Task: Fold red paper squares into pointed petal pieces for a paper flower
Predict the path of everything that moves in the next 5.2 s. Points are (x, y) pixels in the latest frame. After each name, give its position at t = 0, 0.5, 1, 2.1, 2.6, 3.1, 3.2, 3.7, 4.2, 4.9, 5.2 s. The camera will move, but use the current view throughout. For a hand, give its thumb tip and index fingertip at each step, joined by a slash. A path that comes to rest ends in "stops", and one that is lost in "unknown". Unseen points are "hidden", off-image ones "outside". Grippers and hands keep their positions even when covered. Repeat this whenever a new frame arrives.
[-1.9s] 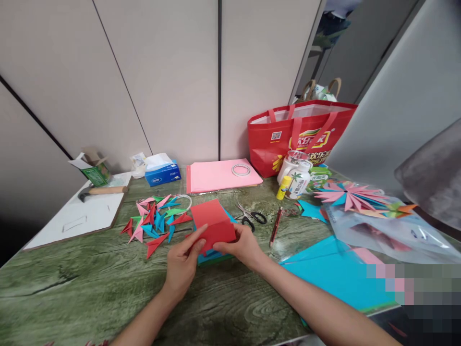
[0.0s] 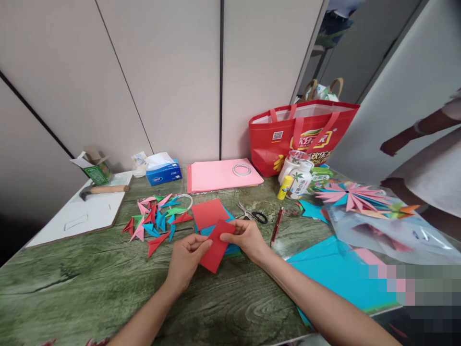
red paper square: (215, 246) (216, 247) (215, 250) (222, 264) (226, 265) (205, 238) (205, 236) (216, 242) (215, 230) (212, 237) (217, 240)
left hand: (213, 242)/(212, 243) (214, 241)/(215, 241) (214, 243)/(216, 250) (218, 245)/(216, 250) (216, 245)/(216, 258) (188, 227)/(191, 227) (191, 228)/(193, 228) (200, 234)/(201, 235) (215, 240)/(201, 212) (209, 238)/(206, 224) (205, 241)/(214, 232)
right hand: (221, 239)/(222, 230) (220, 242)/(223, 231) (220, 238)/(222, 233) (217, 242)/(218, 250) (221, 246)/(225, 252) (227, 229)/(229, 234) (225, 227)/(225, 228) (223, 229)/(223, 232) (222, 230)/(221, 224) (221, 234)/(219, 239) (228, 221)/(224, 222)

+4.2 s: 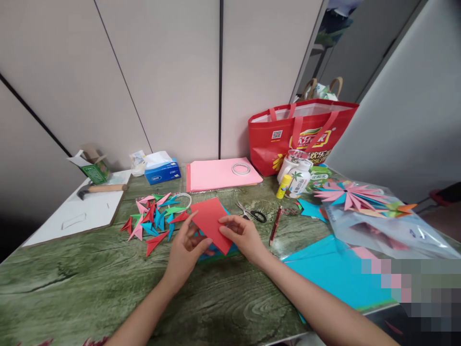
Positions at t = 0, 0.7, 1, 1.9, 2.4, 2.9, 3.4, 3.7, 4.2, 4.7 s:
red paper square: (213, 229) (210, 236) (216, 239) (211, 237) (212, 237) stops
left hand: (213, 238)/(199, 211) (207, 237)/(204, 223) (203, 239)/(213, 230) (209, 236)/(200, 227) (205, 234)/(200, 222) (205, 235)/(202, 225) (205, 234)/(201, 225) (206, 234)/(202, 225) (206, 236)/(204, 229) (205, 234)/(204, 229)
right hand: (220, 228)/(220, 223) (220, 232)/(217, 238) (226, 220)/(223, 221) (214, 243)/(213, 230) (215, 241)/(213, 236) (216, 241)/(214, 236) (216, 240)/(214, 234) (216, 240)/(214, 235) (215, 238)/(213, 238) (215, 237)/(217, 238)

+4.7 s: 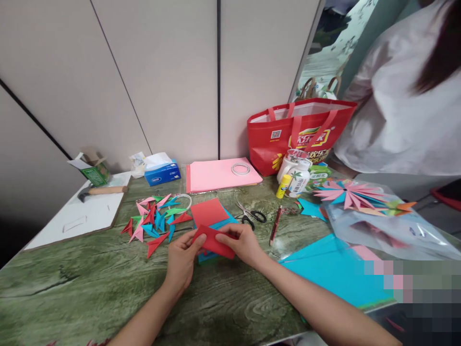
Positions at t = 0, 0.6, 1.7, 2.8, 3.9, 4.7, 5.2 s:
red paper square: (213, 240) (212, 239) (217, 240) (214, 229) (215, 228) (218, 232) (215, 229)
left hand: (205, 235)/(204, 229) (216, 244)/(214, 240) (208, 235)/(203, 213) (203, 237)/(206, 224) (204, 236)/(203, 222) (205, 236)/(207, 222) (200, 234)/(199, 218)
right hand: (216, 236)/(217, 238) (217, 234)/(218, 237) (218, 235)/(222, 238) (218, 240)/(217, 229) (222, 236)/(224, 219) (221, 227)/(221, 222) (224, 224)/(223, 225)

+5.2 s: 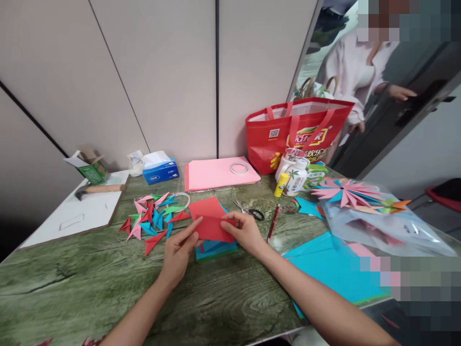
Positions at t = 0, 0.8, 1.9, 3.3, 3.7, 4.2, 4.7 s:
left hand: (198, 233)/(197, 217) (204, 232)/(193, 211) (210, 240)/(202, 219) (209, 236)/(207, 234) (209, 237)/(207, 234) (209, 239)/(206, 238) (212, 242)/(210, 233)
right hand: (222, 224)/(221, 224) (210, 253)/(210, 226) (220, 234)/(217, 221) (213, 245)/(216, 232) (213, 244)/(217, 233) (213, 243)/(218, 239) (215, 245)/(218, 233)

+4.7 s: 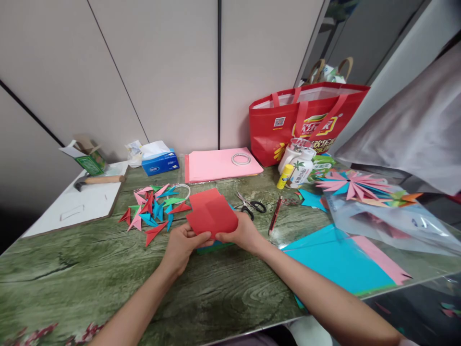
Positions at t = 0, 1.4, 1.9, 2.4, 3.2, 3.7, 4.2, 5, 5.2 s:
left hand: (212, 234)/(210, 225) (212, 233)/(203, 219) (206, 231)/(195, 216) (207, 231)/(203, 225) (197, 223)/(199, 216) (201, 227)/(204, 218) (211, 232)/(208, 220) (207, 228)/(210, 220) (213, 235)/(211, 220)
right hand: (215, 237)/(218, 225) (212, 232)/(216, 221) (216, 233)/(218, 219) (212, 229)/(221, 211) (209, 247)/(205, 235) (212, 233)/(217, 231) (217, 224)/(223, 221) (217, 224)/(217, 221) (217, 224)/(217, 222)

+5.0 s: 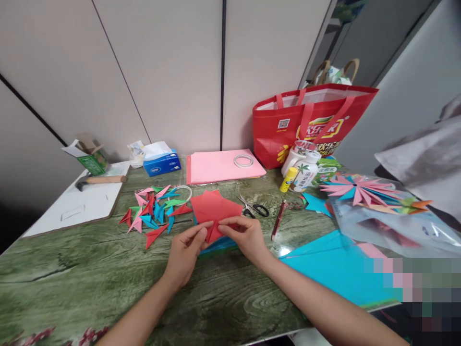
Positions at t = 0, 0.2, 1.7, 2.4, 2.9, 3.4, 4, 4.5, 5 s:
left hand: (209, 232)/(212, 224) (215, 239)/(213, 224) (212, 236)/(210, 225) (204, 227)/(197, 208) (203, 228)/(204, 216) unknown
right hand: (219, 228)/(219, 225) (219, 228)/(219, 225) (225, 228)/(229, 209) (227, 222)/(226, 217) (221, 226)/(216, 222) (218, 237)/(212, 232) (215, 233)/(225, 228) stops

